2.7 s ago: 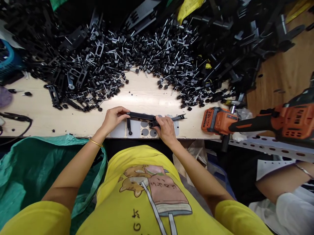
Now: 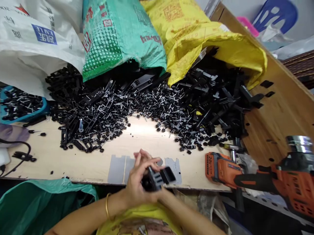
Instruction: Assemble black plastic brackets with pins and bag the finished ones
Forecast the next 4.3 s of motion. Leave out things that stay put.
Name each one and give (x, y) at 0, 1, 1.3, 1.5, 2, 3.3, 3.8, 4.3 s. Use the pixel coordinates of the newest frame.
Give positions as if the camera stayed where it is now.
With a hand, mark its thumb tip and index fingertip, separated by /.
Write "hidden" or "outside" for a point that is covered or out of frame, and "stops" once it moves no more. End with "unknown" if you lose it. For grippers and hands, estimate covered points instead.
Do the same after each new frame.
black plastic bracket assembly: (156, 179) (149, 134) stops
black plastic bracket body: hidden (149, 74) (170, 81) (166, 118) (154, 160) stops
short black plastic link: hidden hidden (100, 105) (103, 143) (142, 163) (147, 160) stops
left hand: (163, 191)/(158, 166) (125, 114)/(122, 103) (102, 108)/(102, 103) (109, 143)/(109, 133) (141, 158)/(144, 154) (149, 157)/(149, 152) stops
right hand: (145, 161)/(135, 150) (152, 79)/(152, 76) (168, 91)/(173, 81) (163, 129)/(167, 119) (154, 166)/(153, 152) stops

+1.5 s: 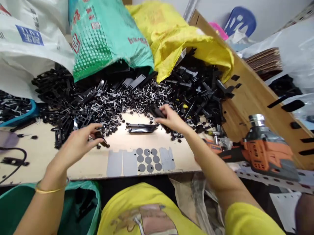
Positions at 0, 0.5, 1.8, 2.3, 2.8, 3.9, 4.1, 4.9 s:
black plastic bracket body: (157, 112) (150, 152) (151, 154) (150, 153) (151, 154) (154, 157) (152, 158) (135, 148)
short black plastic link: (101, 138) (139, 156) (143, 152) (145, 152) (143, 152) (142, 149) (140, 151) (132, 168)
left hand: (106, 137)/(106, 128) (138, 151)/(140, 148) (145, 150)/(145, 145) (146, 152)/(147, 145) (146, 151)/(147, 145) (144, 149)/(146, 144) (143, 152)/(145, 142) (135, 152)/(135, 146)
right hand: (155, 121)/(158, 113) (150, 157)/(148, 145) (151, 159)/(147, 145) (151, 159)/(148, 143) (151, 158)/(148, 143) (187, 114)/(189, 112) unknown

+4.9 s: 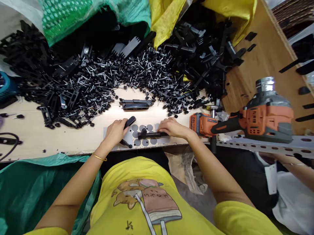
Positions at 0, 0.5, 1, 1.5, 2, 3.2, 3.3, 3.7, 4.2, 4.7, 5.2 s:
black plastic bracket body: (128, 124) (147, 131) (139, 135) (139, 140) (140, 137) (139, 134) (138, 132) (138, 130) (139, 130) (134, 127) (131, 124)
short black plastic link: (126, 143) (133, 150) (143, 158) (142, 167) (138, 163) (128, 156) (122, 150) (122, 147) (123, 143) (123, 140) (121, 134)
long black forked plastic arm: (154, 134) (162, 132) (155, 115) (152, 117) (156, 117) (157, 121) (158, 124) (158, 125) (157, 123) (153, 120) (149, 123)
metal pin with black head: hidden hidden hidden hidden hidden hidden hidden hidden hidden (159, 96) (149, 117)
left hand: (128, 128)/(128, 122) (146, 133)/(146, 131) (143, 138)/(143, 136) (139, 146)/(141, 139) (140, 142)/(143, 137) (137, 138)/(140, 135) (135, 136)/(137, 134) (136, 133)/(140, 125) (137, 133)/(139, 126) (140, 129)/(142, 120) (115, 101)/(115, 100)
right hand: (160, 128)/(158, 130) (152, 136)/(152, 139) (148, 124)/(148, 126) (144, 123)/(143, 131) (145, 123)/(145, 128) (147, 125)/(148, 128) (148, 127)/(148, 129) (141, 134)/(141, 126) (141, 133)/(140, 127) (160, 96)/(159, 94) (150, 116)/(152, 113)

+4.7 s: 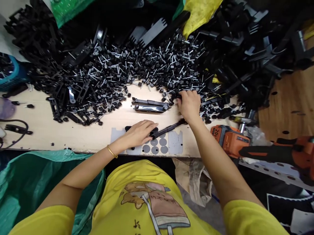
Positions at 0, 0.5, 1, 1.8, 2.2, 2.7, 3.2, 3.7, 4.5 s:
black plastic bracket body: (145, 132) (143, 129) (142, 130) (142, 129) (143, 128) (142, 126) (145, 126) (146, 123) (151, 141)
short black plastic link: (131, 145) (130, 139) (130, 140) (131, 140) (131, 138) (129, 135) (132, 137) (133, 134) hidden
long black forked plastic arm: (169, 128) (164, 131) (160, 133) (172, 125) (173, 126) (175, 129) (176, 131) (176, 130) (180, 143)
metal pin with black head: (179, 97) (165, 124) (160, 129) (157, 128) hidden hidden hidden hidden hidden
metal pin with black head: hidden (126, 96) (124, 124) (125, 130) (126, 127) (127, 124) (129, 125) (129, 121) hidden
left hand: (151, 135)/(155, 126) (127, 99)/(127, 98) (127, 125)/(122, 123) (126, 131)/(124, 129) (127, 127)/(124, 126) (131, 126)/(128, 124) (131, 128)/(131, 125) (131, 124)/(133, 121) (143, 145)/(150, 131)
right hand: (179, 98)/(179, 95) (166, 123)/(169, 120) (163, 130)/(158, 129) (159, 138)/(156, 128) (157, 136)/(153, 127) (155, 135)/(153, 126) (153, 133)/(154, 123) (153, 131)/(156, 121) (151, 153)/(153, 136)

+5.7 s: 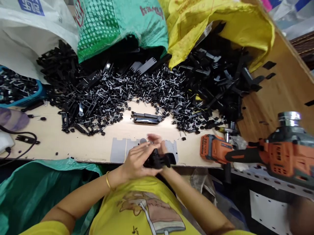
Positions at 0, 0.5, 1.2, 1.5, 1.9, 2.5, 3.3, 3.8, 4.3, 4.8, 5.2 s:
black plastic bracket assembly: (147, 118) (147, 118) (143, 109) (148, 111) (144, 107) stops
black plastic bracket body: (157, 160) (142, 126) (143, 118) (147, 119) (144, 117) stops
black plastic bracket body: hidden hidden (165, 109) (153, 141) (153, 140) (156, 138) stops
short black plastic link: hidden hidden hidden hidden (88, 111) (145, 140) (148, 136) (149, 135) (150, 134) (147, 134) (147, 137)
left hand: (162, 169)/(162, 145) (155, 135)/(158, 123) (157, 121)/(152, 105) (147, 121)/(144, 105) (93, 113)/(91, 108) (149, 141)/(146, 131) (149, 138)/(149, 132) (149, 137)/(150, 132) (150, 135)/(150, 131) stops

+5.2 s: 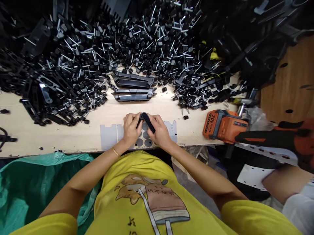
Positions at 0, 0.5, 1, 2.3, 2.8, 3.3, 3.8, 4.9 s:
black plastic bracket body: (149, 123) (150, 117) (149, 117) (133, 119) (131, 121) (134, 125) (143, 135) (140, 144)
short black plastic link: (139, 121) (141, 113) (142, 114) (122, 134) (129, 142) (138, 151) (148, 162) (146, 170)
long black forked plastic arm: hidden hidden hidden outside (280, 96) (165, 126) (166, 117) (164, 123)
left hand: (141, 118)/(142, 111) (144, 113)/(149, 105) (144, 112)/(146, 105) (135, 121)/(139, 116) (134, 123)/(139, 119) (136, 126)/(135, 123) (149, 138)/(147, 139) (147, 146)/(147, 142)
right hand: (150, 127)/(145, 112) (151, 123)/(148, 105) (150, 123)/(147, 105) outside (271, 77)/(285, 78) (164, 116)/(169, 115) (155, 115)/(159, 124) (154, 121)/(148, 131)

